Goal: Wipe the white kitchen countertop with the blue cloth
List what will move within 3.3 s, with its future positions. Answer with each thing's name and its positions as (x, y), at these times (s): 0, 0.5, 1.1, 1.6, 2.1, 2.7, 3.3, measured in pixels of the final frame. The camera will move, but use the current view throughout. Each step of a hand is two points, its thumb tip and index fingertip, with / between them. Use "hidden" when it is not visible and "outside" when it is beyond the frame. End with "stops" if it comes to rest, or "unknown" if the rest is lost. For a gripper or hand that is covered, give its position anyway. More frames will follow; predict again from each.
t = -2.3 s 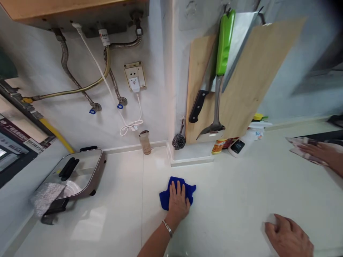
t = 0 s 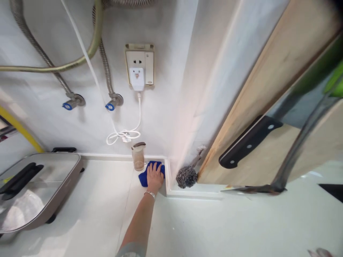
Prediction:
blue cloth: (151, 174) (147, 198) (88, 244) outside outside (172, 236) outside
left hand: (160, 173)/(161, 164) (158, 200)/(159, 188) (100, 237)/(101, 218) outside outside (183, 244)/(184, 223) outside

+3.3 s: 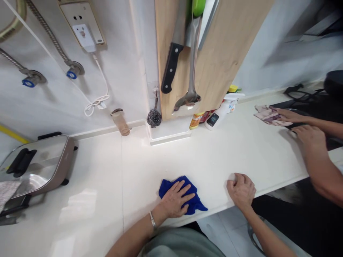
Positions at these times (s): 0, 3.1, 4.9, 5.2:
blue cloth: (182, 196) hidden (96, 147) (95, 150)

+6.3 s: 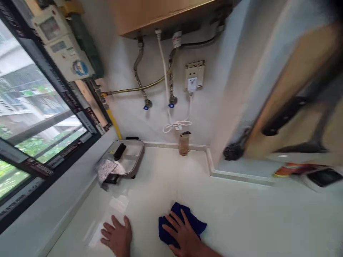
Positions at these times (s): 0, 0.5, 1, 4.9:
blue cloth: (181, 225) (286, 252) (280, 233) (316, 204)
right hand: (174, 248)/(162, 226) (259, 247)/(255, 227) (255, 211)/(265, 206) (287, 187)/(296, 183)

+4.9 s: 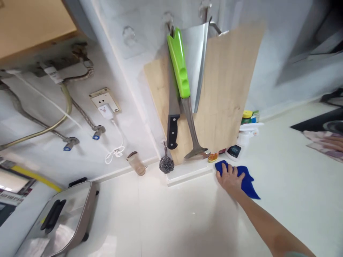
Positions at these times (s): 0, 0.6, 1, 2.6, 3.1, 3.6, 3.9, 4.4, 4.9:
blue cloth: (237, 178) (206, 205) (176, 213) outside outside outside outside outside outside
right hand: (220, 172)/(224, 164) (190, 203)/(192, 190) (161, 216)/(161, 201) outside/(137, 246) (148, 245)/(144, 245) (168, 253)/(159, 250) (168, 254)/(161, 249) (153, 254)/(146, 254) (154, 247)/(147, 236)

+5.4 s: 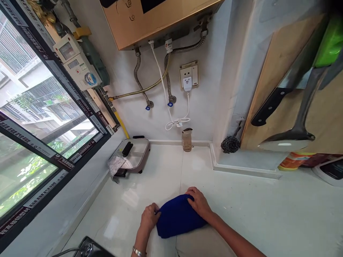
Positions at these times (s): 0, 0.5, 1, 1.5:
blue cloth: (180, 216) (164, 162) (175, 197) (179, 216)
left hand: (158, 214)/(159, 213) (147, 173)/(147, 172) (158, 226)/(163, 222) (158, 250)/(164, 244)
right hand: (190, 200)/(184, 197) (186, 166)/(180, 161) (201, 217)/(193, 214) (209, 242)/(198, 237)

